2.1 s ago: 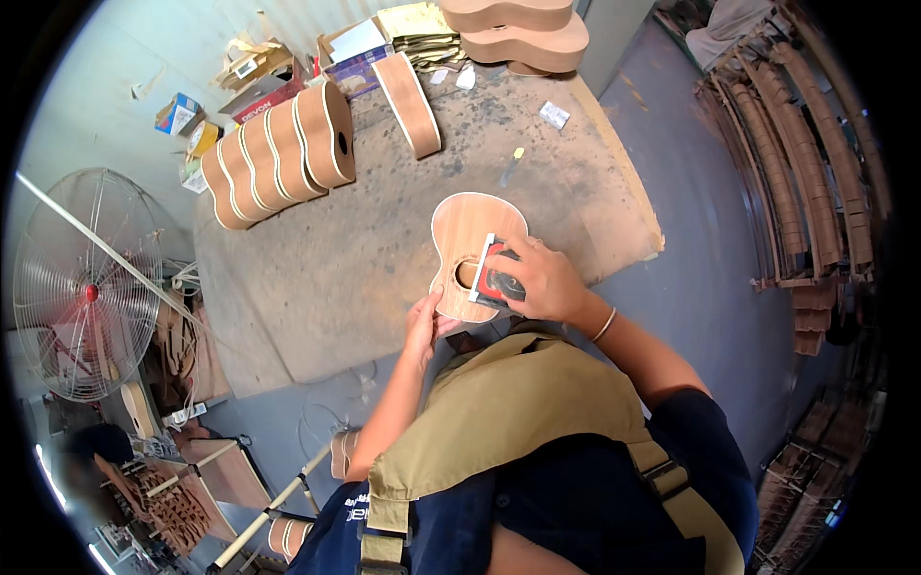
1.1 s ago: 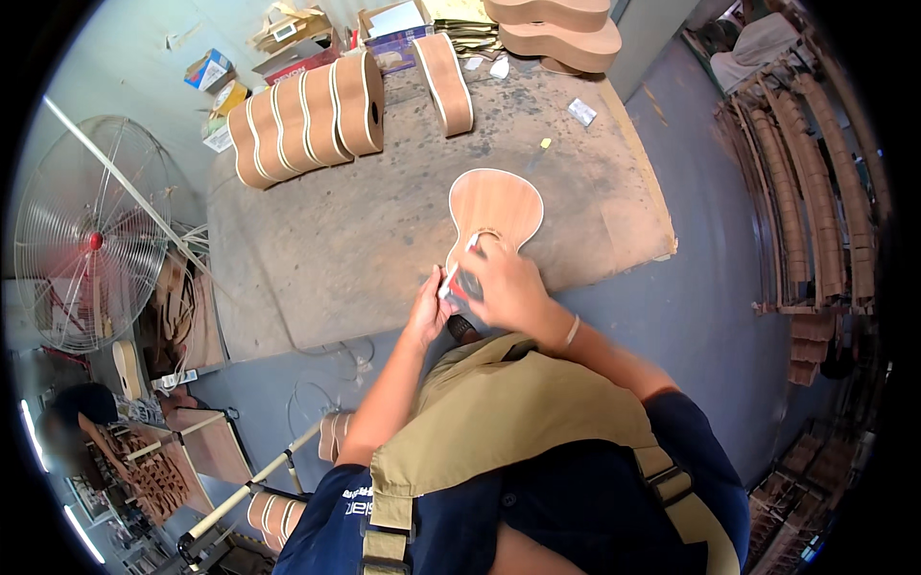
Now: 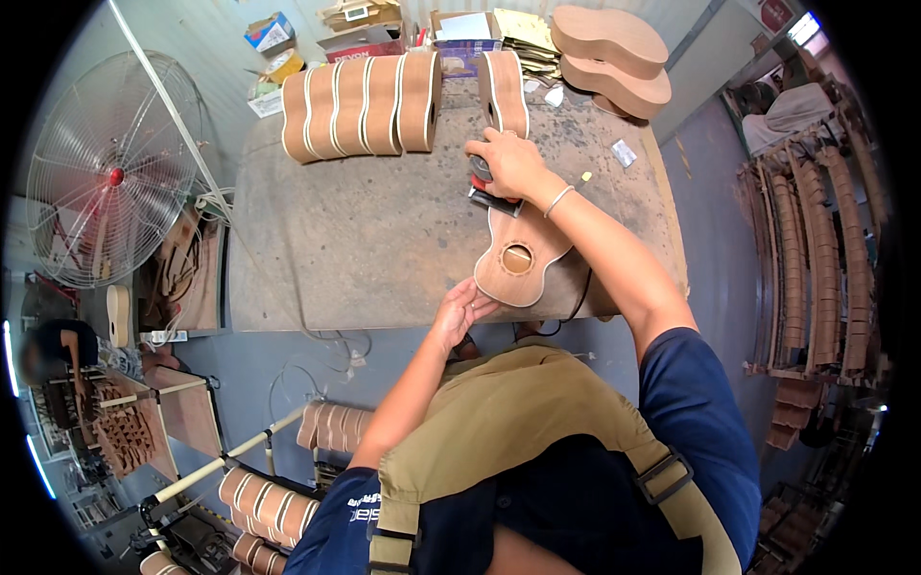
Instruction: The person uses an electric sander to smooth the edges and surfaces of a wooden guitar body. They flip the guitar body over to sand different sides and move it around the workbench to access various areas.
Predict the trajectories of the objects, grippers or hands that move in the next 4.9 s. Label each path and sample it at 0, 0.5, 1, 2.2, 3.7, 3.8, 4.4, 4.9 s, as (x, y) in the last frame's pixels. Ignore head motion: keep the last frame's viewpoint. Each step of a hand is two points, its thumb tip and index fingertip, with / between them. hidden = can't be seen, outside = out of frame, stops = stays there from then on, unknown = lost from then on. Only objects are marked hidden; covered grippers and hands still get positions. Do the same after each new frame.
red and black electric sander: (489, 184) (479, 249) (475, 286) (491, 277) (529, 310) (507, 304) (539, 307) (537, 302)
left hand: (472, 282)/(487, 276) (474, 282)/(489, 277) (479, 286)/(486, 278) (474, 285)/(483, 277) (483, 268)/(491, 281) (471, 266)/(485, 283) (484, 278)/(488, 286) (480, 282)/(484, 291)
right hand: (484, 185)/(469, 158) (478, 251)/(458, 223) (480, 294)/(458, 275) (507, 296)/(474, 278) (530, 340)/(518, 301) (512, 333)/(497, 296) (546, 328)/(535, 293) (543, 324)/(534, 290)

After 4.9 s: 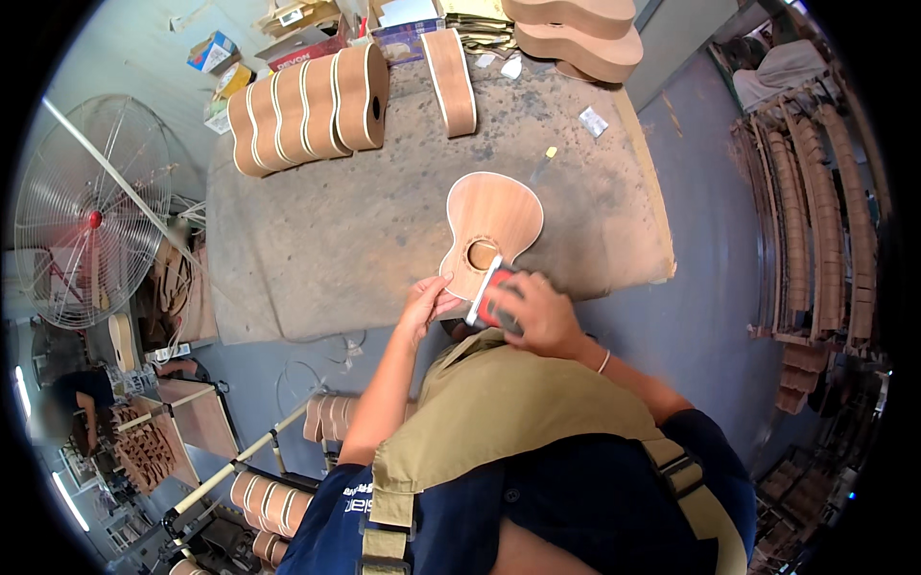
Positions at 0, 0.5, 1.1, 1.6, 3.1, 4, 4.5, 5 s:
wooden guitar body with white binding: (489, 233) (476, 230) (469, 232) (473, 233) (467, 216) (513, 238) (515, 243) (507, 239)
red and black electric sander: (498, 298) (530, 191) (476, 186) (422, 178) (556, 192) (627, 241) (592, 228) (583, 241)
left hand: (448, 274)/(454, 282) (441, 272)/(447, 280) (438, 267)/(448, 277) (452, 273)/(453, 279) (454, 256)/(442, 258) (496, 269)/(476, 215) (512, 275)/(497, 222) (516, 270)/(502, 216)
right hand: (507, 320)/(493, 286) (529, 191)/(525, 153) (474, 178)/(460, 143) (416, 176)/(401, 148) (559, 184)/(566, 153) (637, 243)/(653, 204) (596, 243)/(582, 196) (598, 251)/(579, 205)

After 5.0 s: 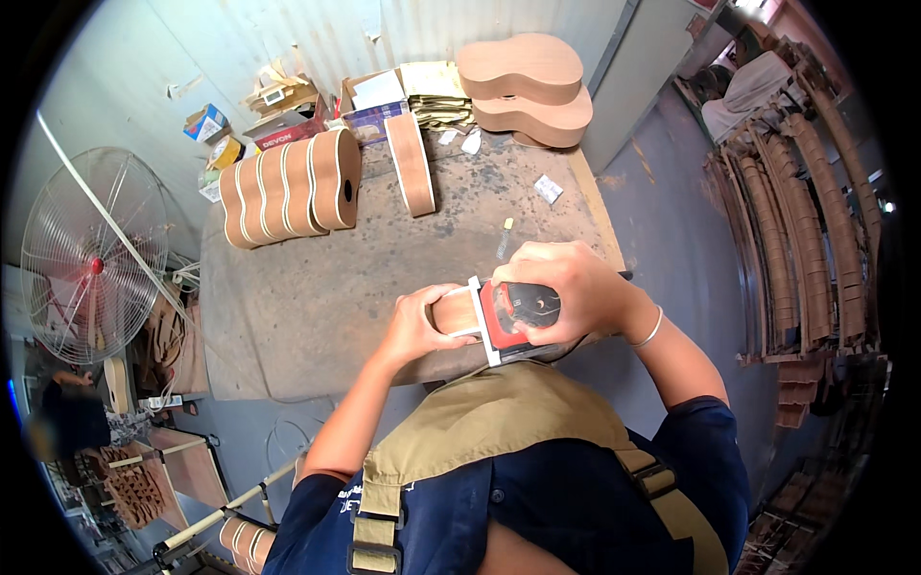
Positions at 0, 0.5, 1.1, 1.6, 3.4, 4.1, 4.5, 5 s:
wooden guitar body with white binding: (460, 312) (468, 311) (454, 317) (466, 315) (456, 319) (442, 319) (429, 318) (432, 315)
red and black electric sander: (512, 315) (527, 296) (512, 296) (523, 277) (503, 277) (520, 300) (509, 310) (513, 305)
left hand: (469, 340)/(456, 291) (465, 340)/(452, 291) (459, 345)/(448, 296) (460, 344)/(450, 296) (463, 344)/(453, 293) (423, 346)/(415, 301) (408, 345)/(400, 299) (407, 342)/(402, 297)
right hand: (528, 322)/(507, 284) (535, 307)/(517, 270) (518, 305)/(500, 266) (531, 284)/(514, 244) (506, 284)/(492, 247) (526, 312)/(511, 276) (524, 325)/(512, 287) (525, 319)/(515, 279)

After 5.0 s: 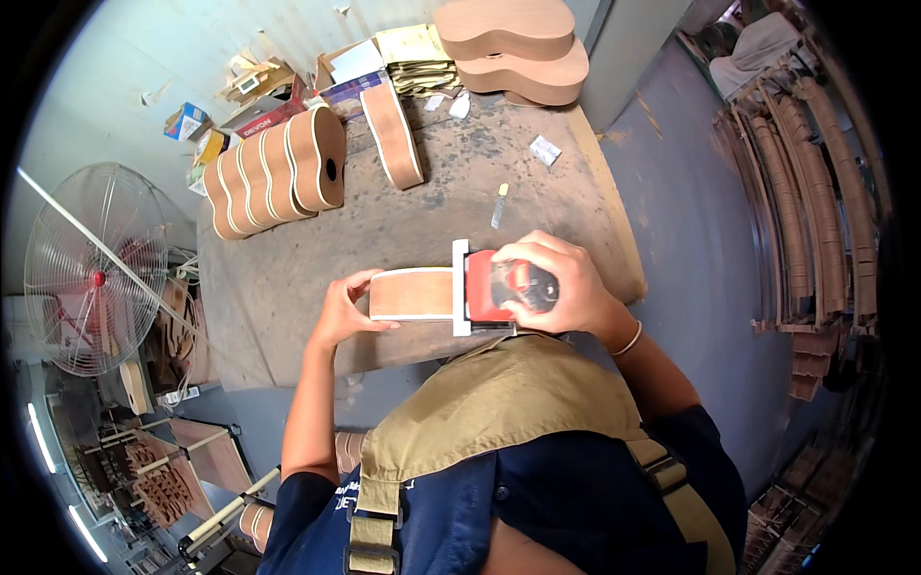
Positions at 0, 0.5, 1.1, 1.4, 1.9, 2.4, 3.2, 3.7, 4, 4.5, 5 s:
wooden guitar body with white binding: (423, 295) (425, 293) (485, 290) (476, 290) (479, 284) (465, 284) (466, 283) (466, 287) (455, 289) (480, 257) (479, 301)
red and black electric sander: (498, 286) (513, 278) (558, 278) (538, 280) (545, 263) (515, 256) (526, 254) (526, 268) (518, 278) (585, 297) (519, 250)
left hand: (398, 325)/(391, 277) (397, 324)/(390, 277) (474, 321)/(462, 267) (492, 316)/(476, 269) (476, 313)/(464, 265) (489, 315)/(467, 264) (470, 313)/(452, 263) (474, 313)/(457, 268) (468, 316)/(452, 269) (473, 311)/(435, 262) (489, 331)/(476, 306)
right hand: (513, 300)/(497, 258) (519, 290)/(509, 248) (564, 279)/(564, 240) (543, 283)/(536, 245) (545, 260)/(536, 224) (521, 255)/(508, 218) (531, 254)/(516, 218) (528, 268)/(518, 231) (530, 278)/(516, 241) (593, 292)/(604, 261) (522, 250)/(530, 201)

